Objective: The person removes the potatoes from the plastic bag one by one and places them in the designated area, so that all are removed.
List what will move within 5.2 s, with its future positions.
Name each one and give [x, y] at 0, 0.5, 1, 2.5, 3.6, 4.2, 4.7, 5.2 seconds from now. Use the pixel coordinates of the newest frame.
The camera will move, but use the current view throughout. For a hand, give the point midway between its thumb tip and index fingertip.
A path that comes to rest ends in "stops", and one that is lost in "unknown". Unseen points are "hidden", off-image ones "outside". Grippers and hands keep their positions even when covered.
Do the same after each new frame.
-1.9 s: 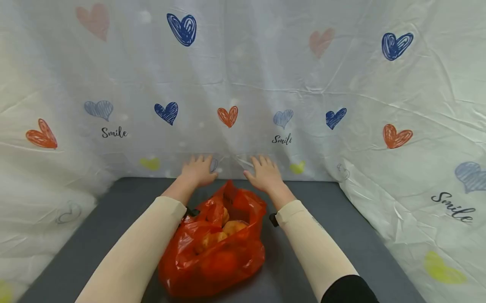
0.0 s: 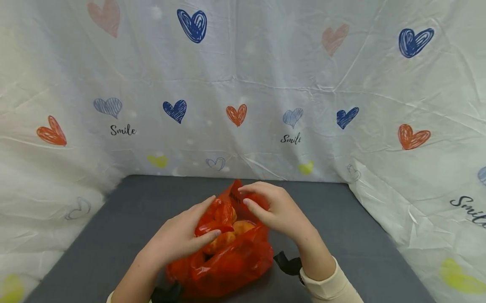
red plastic bag: [223, 247] [222, 246] [222, 248] [220, 245] [220, 240] stops
speckled oval potato: [221, 242] [221, 242] [222, 242] [228, 226] [255, 206] [269, 196] [272, 192] [279, 191]
left hand: [216, 215] [208, 223] [201, 221] [192, 208] [189, 207] stops
right hand: [238, 199] [232, 212] [231, 232] [234, 229] [259, 207] [274, 196] [278, 194] [286, 192]

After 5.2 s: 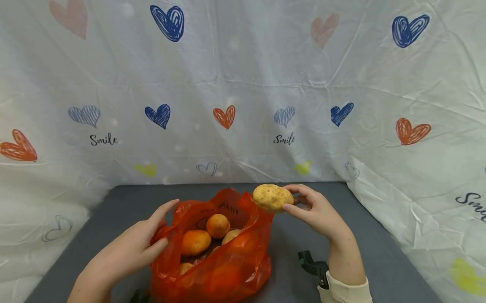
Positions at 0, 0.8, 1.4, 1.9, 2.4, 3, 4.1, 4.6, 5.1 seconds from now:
speckled oval potato: [273, 199] [284, 198] [290, 199] [290, 203] [290, 209] [287, 215] [286, 220] [286, 220] [286, 224]
right hand: [281, 199] [292, 198] [297, 200] [297, 204] [296, 210] [293, 216] [292, 220] [292, 220] [292, 224]

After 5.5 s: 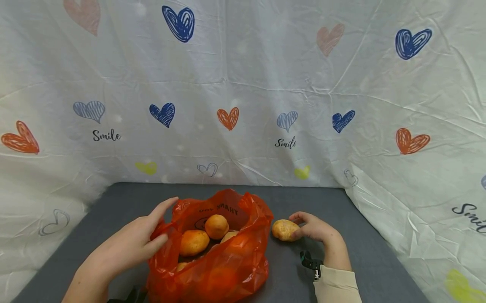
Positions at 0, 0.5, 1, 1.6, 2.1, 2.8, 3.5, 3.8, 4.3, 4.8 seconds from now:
left hand: [173, 217] [174, 218] [175, 217] [179, 220] [182, 222] [185, 224] [191, 230] stops
right hand: [289, 230] [288, 225] [287, 208] [277, 201] [263, 205] [245, 210] [218, 227] [216, 227] [221, 224] [221, 226]

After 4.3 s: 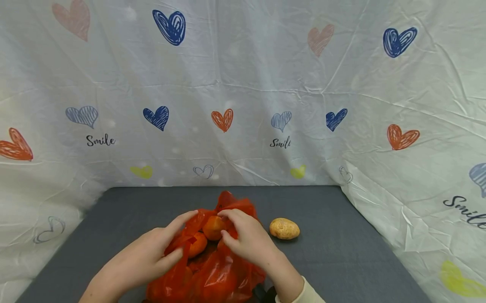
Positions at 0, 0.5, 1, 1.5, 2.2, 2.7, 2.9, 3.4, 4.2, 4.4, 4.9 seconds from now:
lumpy yellow potato: [214, 228] [214, 228] [214, 228] [214, 229] [214, 230] [213, 230] [216, 227] [220, 223] [241, 212] [248, 208] [264, 204]
right hand: [218, 225] [219, 227] [214, 232] [214, 231] [214, 228] [212, 224] [216, 220] [229, 215] [253, 209] [260, 206] [277, 203]

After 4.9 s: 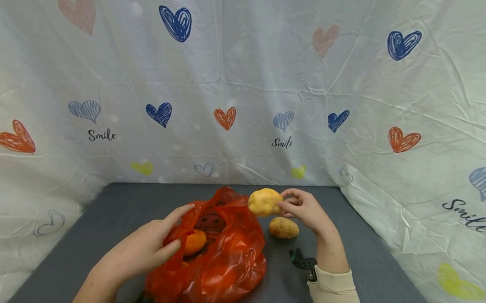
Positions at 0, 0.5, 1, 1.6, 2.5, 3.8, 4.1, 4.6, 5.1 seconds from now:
lumpy yellow potato: [266, 203] [282, 201] [290, 204] [305, 206] [322, 215] [314, 228] stops
right hand: [278, 202] [293, 200] [302, 203] [316, 205] [333, 214] [324, 229] stops

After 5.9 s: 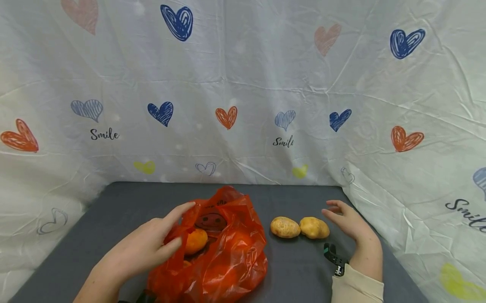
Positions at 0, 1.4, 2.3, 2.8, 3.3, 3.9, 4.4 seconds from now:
red plastic bag: [210, 249] [210, 256] stops
left hand: [189, 223] [189, 221] [191, 223] [192, 226] [195, 228] [196, 230] [196, 231]
right hand: [322, 207] [255, 204] [216, 220] [202, 238] [199, 244] [197, 249] [196, 251]

